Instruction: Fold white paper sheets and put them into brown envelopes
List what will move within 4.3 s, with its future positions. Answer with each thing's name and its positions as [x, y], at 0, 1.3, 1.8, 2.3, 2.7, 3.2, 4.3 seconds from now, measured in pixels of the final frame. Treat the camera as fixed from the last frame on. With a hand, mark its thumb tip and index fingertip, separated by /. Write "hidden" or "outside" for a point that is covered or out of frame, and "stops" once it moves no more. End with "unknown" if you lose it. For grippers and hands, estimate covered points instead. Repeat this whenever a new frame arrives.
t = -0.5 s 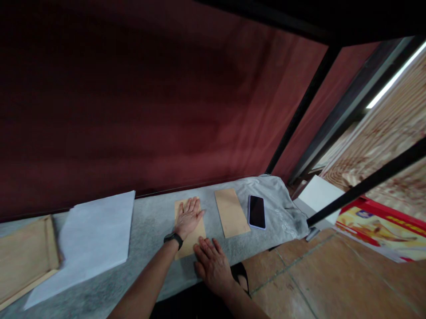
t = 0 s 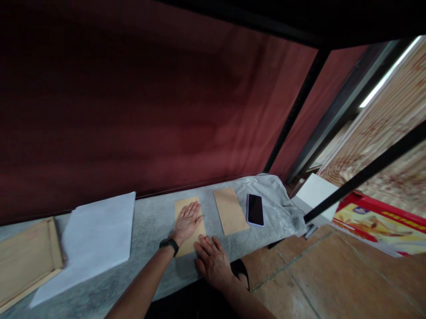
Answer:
left hand: [201, 218]/[200, 206] [197, 265]/[197, 241] [193, 275]/[198, 252] [194, 277]/[197, 251] [195, 276]/[198, 251] [194, 275]/[198, 251] [203, 221]/[203, 208]
right hand: [196, 263]/[194, 246] [197, 263]/[195, 245] [202, 256]/[199, 242] [193, 229]/[194, 216] [191, 214]/[195, 202] [196, 249]/[196, 231] [197, 267]/[196, 245]

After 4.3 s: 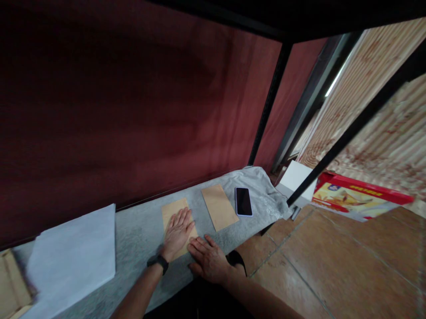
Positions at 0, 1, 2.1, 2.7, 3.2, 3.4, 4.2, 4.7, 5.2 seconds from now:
small brown envelope: [179, 227] [179, 228] [179, 226] [181, 230] [186, 224] stops
left hand: [193, 222]/[192, 209] [187, 281]/[187, 255] [189, 252]/[193, 247] [184, 251]/[182, 256] [196, 258]/[197, 247] [203, 262]/[198, 243] [200, 225]/[199, 213] [198, 215]/[195, 204] [194, 261]/[196, 242]
right hand: [190, 269]/[188, 248] [193, 267]/[195, 245] [205, 254]/[199, 240] [195, 245]/[193, 247] [200, 240]/[199, 242] [204, 239]/[202, 233] [198, 265]/[194, 252] stops

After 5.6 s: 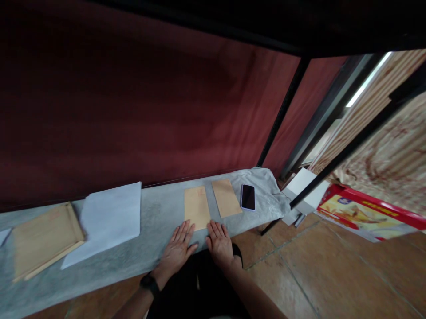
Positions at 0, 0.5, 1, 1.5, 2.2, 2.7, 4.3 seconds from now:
left hand: [196, 246]/[195, 227] [197, 246]/[198, 229] [199, 239]/[199, 226] [209, 208]/[207, 198] [190, 232]/[189, 220] [192, 224]/[192, 220] unknown

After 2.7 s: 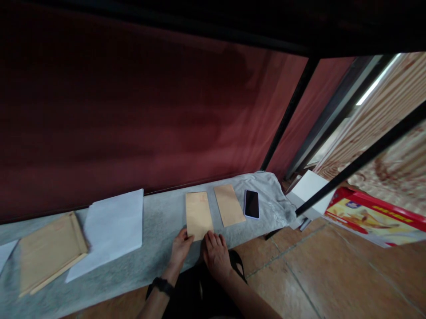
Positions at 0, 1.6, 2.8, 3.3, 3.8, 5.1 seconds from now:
right hand: [204, 249]/[204, 235] [203, 253]/[203, 236] [207, 251]/[206, 235] [208, 251]/[207, 236] [213, 251]/[212, 234] [199, 225]/[203, 213]

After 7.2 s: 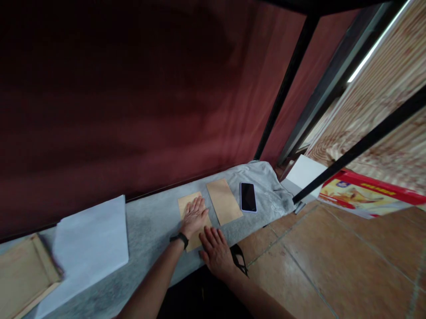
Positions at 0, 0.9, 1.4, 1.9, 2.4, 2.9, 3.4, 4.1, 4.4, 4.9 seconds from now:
small brown envelope: [195, 220] [194, 215] [193, 215] [180, 213] [185, 224] [186, 222] [187, 220] [188, 222] [189, 216] [200, 220]
left hand: [205, 212]/[204, 201] [196, 248]/[200, 233] [201, 242]/[205, 229] [179, 235]/[179, 238] [187, 248]/[192, 252] [202, 235]/[200, 222] [198, 221]/[196, 209] [184, 243]/[175, 233] [192, 237]/[185, 223] [200, 241]/[191, 232]
right hand: [200, 254]/[200, 235] [212, 245]/[209, 230] [207, 234]/[205, 224] [205, 246]/[200, 230] [197, 265]/[196, 245] [198, 265]/[195, 247] [199, 265]/[194, 246] [195, 263]/[195, 244] [197, 247]/[197, 233] unknown

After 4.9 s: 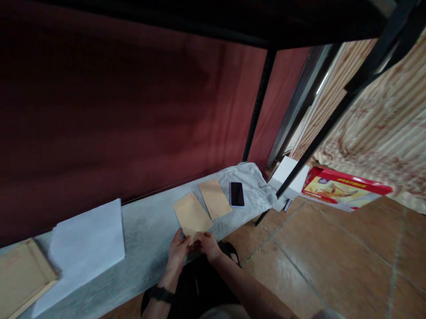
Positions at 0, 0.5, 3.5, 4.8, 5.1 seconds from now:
small brown envelope: [192, 215] [195, 214] [211, 201] stops
white paper sheet: [85, 248] [85, 248] [112, 250] [172, 235] [170, 233]
left hand: [192, 234]/[184, 228] [195, 232]/[186, 223] [140, 262]/[148, 248] [148, 276]/[158, 250] [152, 269]/[161, 249]

